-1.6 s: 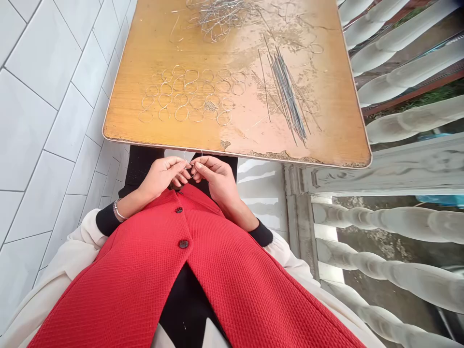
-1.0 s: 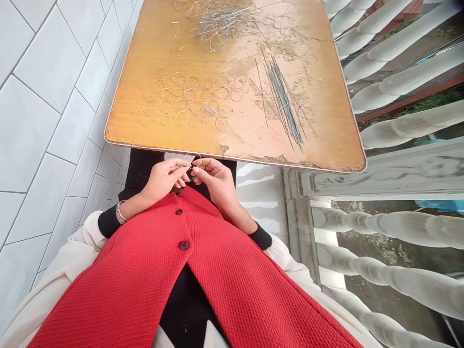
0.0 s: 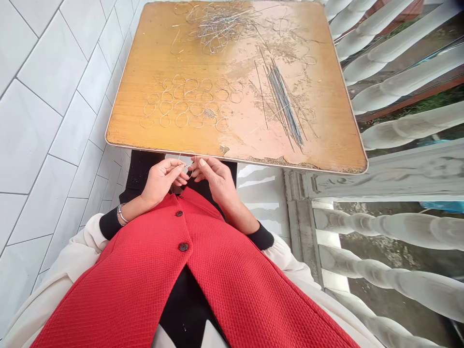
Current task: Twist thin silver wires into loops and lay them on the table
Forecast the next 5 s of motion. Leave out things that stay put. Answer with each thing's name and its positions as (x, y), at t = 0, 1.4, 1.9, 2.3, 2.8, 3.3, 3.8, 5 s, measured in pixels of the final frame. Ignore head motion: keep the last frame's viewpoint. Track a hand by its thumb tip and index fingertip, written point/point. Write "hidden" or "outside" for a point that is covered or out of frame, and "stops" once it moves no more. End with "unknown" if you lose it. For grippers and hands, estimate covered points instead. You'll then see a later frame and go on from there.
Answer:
left hand: (187, 164)/(186, 167) (191, 168)/(193, 173) (191, 164)/(187, 176) (186, 161)/(183, 174) (184, 159)/(180, 168) (182, 169)/(173, 176) (185, 172)/(182, 172) (182, 170)/(182, 172)
right hand: (198, 159)/(190, 161) (199, 165)/(193, 171) (199, 164)/(192, 168) (193, 167)/(189, 165) (192, 167)/(191, 171) (184, 174)/(184, 170) (190, 168)/(189, 173) (185, 169)/(184, 173)

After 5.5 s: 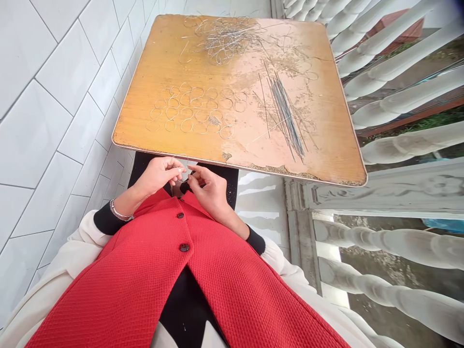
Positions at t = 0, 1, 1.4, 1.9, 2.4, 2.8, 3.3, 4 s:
left hand: (181, 171)/(184, 173) (182, 171)/(183, 172) (188, 171)/(187, 174) (185, 174)/(186, 178) (188, 173)/(189, 179) (187, 173)/(187, 168) (187, 172)/(186, 170) (190, 167)/(186, 174)
right hand: (190, 177)/(184, 168) (185, 176)/(183, 179) (190, 173)/(189, 180) (190, 171)/(190, 169) (191, 171)/(192, 174) stops

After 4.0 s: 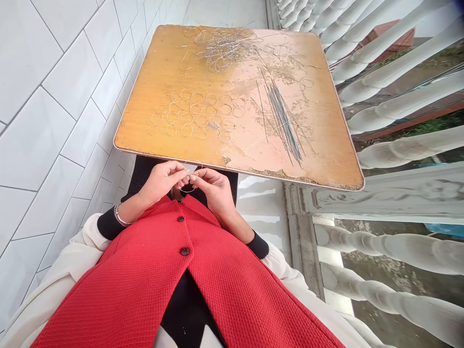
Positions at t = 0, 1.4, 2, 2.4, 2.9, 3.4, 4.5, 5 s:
left hand: (190, 171)/(187, 178) (190, 179)/(186, 186) (192, 179)/(186, 186) (189, 170)/(186, 177) (194, 174)/(192, 176) (194, 173)/(190, 169) (193, 170)/(191, 175) (199, 175)/(195, 182)
right hand: (189, 177)/(192, 180) (213, 159)/(202, 152) (201, 160)/(188, 174) (222, 154)/(201, 150) (203, 159)/(196, 168) (202, 160)/(197, 168) (203, 164)/(197, 166) (206, 155)/(196, 170)

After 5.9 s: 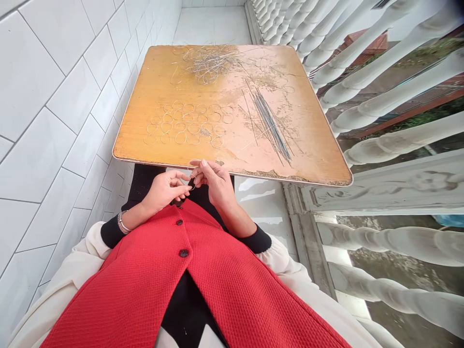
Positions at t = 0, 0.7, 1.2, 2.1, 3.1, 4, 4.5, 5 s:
left hand: (192, 188)/(188, 182) (191, 175)/(188, 179) (189, 183)/(187, 181) (191, 180)/(190, 180) (187, 172)/(188, 176) stops
right hand: (201, 160)/(191, 169) (194, 181)/(192, 187) (195, 182)/(191, 180) (193, 180)/(192, 177) (194, 181)/(191, 185) (194, 179)/(193, 183) (196, 179)/(195, 176) (199, 178)/(195, 176)

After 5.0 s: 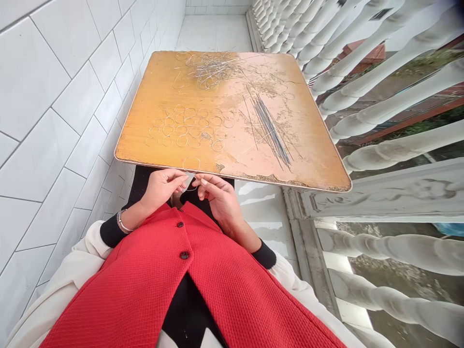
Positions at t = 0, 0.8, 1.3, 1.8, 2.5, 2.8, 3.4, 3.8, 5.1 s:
thin silver wire with looped ends: (191, 176) (190, 174) (191, 176) (192, 177) (193, 173) (201, 172) (237, 153) (241, 156) (233, 152)
left hand: (189, 177)/(189, 181) (185, 176)/(189, 180) (188, 178)/(190, 180) (192, 179)/(190, 183) (190, 173)/(191, 175) (201, 171)/(200, 174) (199, 153)/(198, 152) (198, 145)/(204, 137) (216, 153)/(220, 142)
right hand: (200, 180)/(196, 178) (188, 178)/(191, 180) (192, 176)/(193, 184) (195, 178)/(193, 183) (205, 175)/(198, 178) (205, 177)/(204, 181) (244, 149)/(241, 145) (253, 150)/(247, 147) (237, 154)/(230, 160)

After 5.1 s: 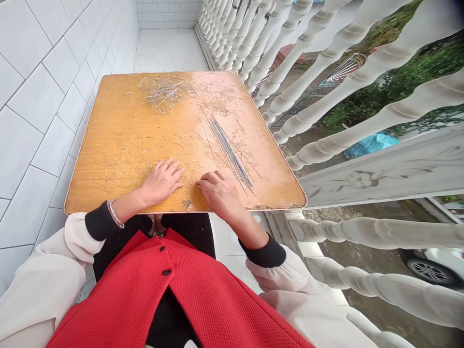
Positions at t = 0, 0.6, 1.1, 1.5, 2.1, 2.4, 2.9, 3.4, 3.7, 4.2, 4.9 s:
thin silver wire with looped ends: (196, 180) (198, 176) (202, 169) (201, 170) (197, 167) (198, 167) (201, 165) (205, 167) (205, 168) (203, 167) (197, 168)
left hand: (181, 183)/(183, 170) (186, 179)/(185, 175) (190, 176)/(193, 168) (196, 155)/(196, 156) (196, 151)/(195, 154) (198, 152)/(196, 156) (199, 153)/(198, 155) (205, 161)/(201, 168) (202, 167)/(201, 171) (201, 165)/(202, 169) (191, 161)/(193, 164)
right hand: (201, 183)/(196, 187) (204, 174)/(199, 169) (203, 164)/(203, 163) (201, 171)/(199, 167) (207, 166)/(197, 172) (209, 168)/(199, 171) (207, 161)/(201, 172) (207, 159)/(205, 170) (207, 159)/(206, 168) (208, 161)/(202, 166) (206, 169)/(201, 165)

